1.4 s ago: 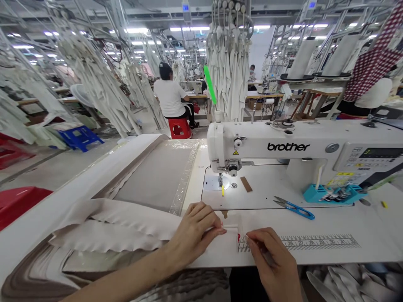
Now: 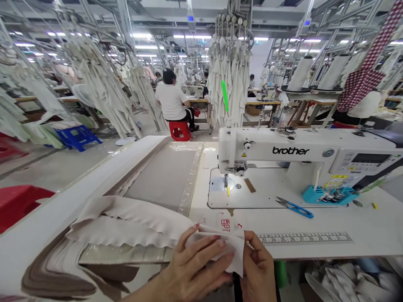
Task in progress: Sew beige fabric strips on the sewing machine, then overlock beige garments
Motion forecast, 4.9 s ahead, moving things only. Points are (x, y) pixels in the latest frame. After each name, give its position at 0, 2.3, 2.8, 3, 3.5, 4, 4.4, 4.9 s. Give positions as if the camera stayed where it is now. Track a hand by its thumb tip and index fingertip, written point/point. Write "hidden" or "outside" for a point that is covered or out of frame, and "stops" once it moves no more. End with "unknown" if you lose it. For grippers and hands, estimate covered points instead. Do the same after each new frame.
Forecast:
long beige fabric strip: (142, 220) (144, 212) (152, 199) (153, 196) (160, 190) (157, 188) stops
left hand: (223, 270)/(227, 261) (214, 202)/(216, 195) (218, 193)/(217, 192) (219, 192)/(217, 191) (223, 180)/(222, 181) (217, 180)/(221, 181) (219, 180)/(222, 181) (220, 197)/(224, 193)
right hand: (236, 240)/(235, 238) (218, 235)/(216, 247) (228, 216)/(217, 207) (229, 217)/(220, 208) (229, 206)/(222, 195) (231, 204)/(223, 193) (229, 205)/(222, 195) (233, 196)/(224, 195)

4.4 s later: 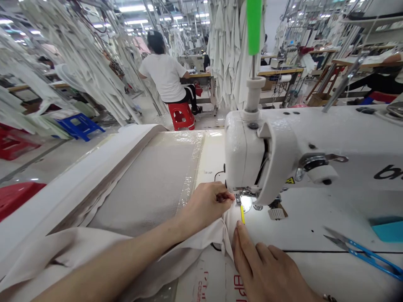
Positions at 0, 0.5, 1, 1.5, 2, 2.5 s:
long beige fabric strip: (104, 241) (98, 252) (120, 255) (126, 258) (123, 247) (101, 244)
left hand: (228, 200)/(232, 203) (230, 241)/(237, 233) (239, 239)/(241, 243) (236, 246)/(247, 252) (230, 227)/(243, 225) (221, 203)/(229, 195)
right hand: (247, 260)/(235, 234) (254, 237)/(237, 233) (263, 240)/(236, 237) (266, 244)/(237, 236) (265, 244)/(237, 225) (266, 234)/(238, 220)

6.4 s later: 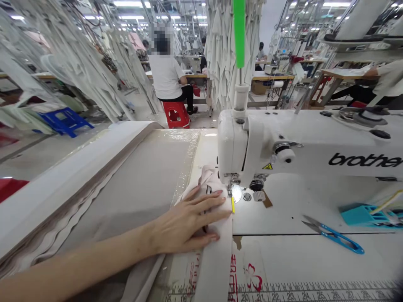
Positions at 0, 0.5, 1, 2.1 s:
long beige fabric strip: (214, 256) (218, 224) (218, 202) (183, 252)
left hand: (215, 234)/(231, 213) (219, 190)/(219, 189) (216, 164)/(217, 163) (169, 268)/(145, 272)

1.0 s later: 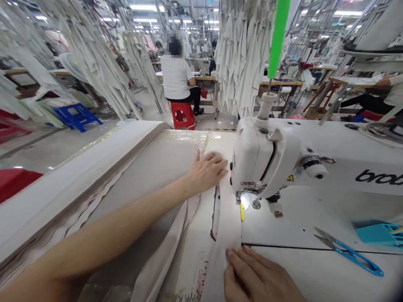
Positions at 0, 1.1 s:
long beige fabric strip: (227, 210) (194, 263)
left hand: (225, 170)/(225, 168) (179, 279)/(155, 281)
right hand: (237, 272)/(226, 273) outside

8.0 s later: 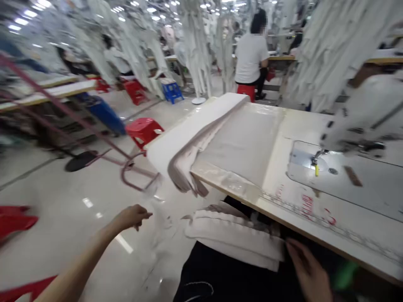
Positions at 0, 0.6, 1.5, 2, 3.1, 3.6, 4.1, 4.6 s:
bundle of sewn beige strips: (225, 225) (225, 225) (233, 238) (230, 240) (228, 238) (230, 238) (231, 238) (228, 239)
left hand: (163, 205)/(152, 214) (263, 257)/(270, 231) (270, 259)/(283, 265) (269, 263)/(275, 268) (270, 264)/(272, 267) (266, 259)/(273, 259) (268, 257)/(276, 252) (271, 269)/(275, 266)
right hand: (291, 251)/(290, 245) (281, 237)/(278, 233) (282, 261)/(281, 271) (270, 250)/(273, 257) (274, 250)/(274, 249) (281, 255)/(275, 260) (280, 260)/(276, 266) (270, 237)/(270, 235)

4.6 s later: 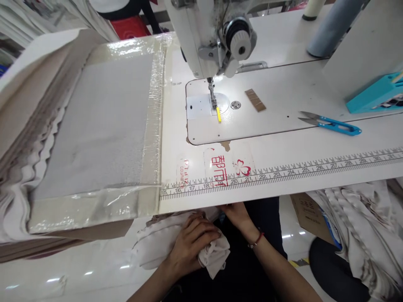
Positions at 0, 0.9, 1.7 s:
left hand: (217, 242)/(219, 237) (214, 234)/(216, 228) (215, 240)/(220, 235)
right hand: (217, 202)/(217, 198) (220, 194)/(218, 191) (228, 201)/(223, 199)

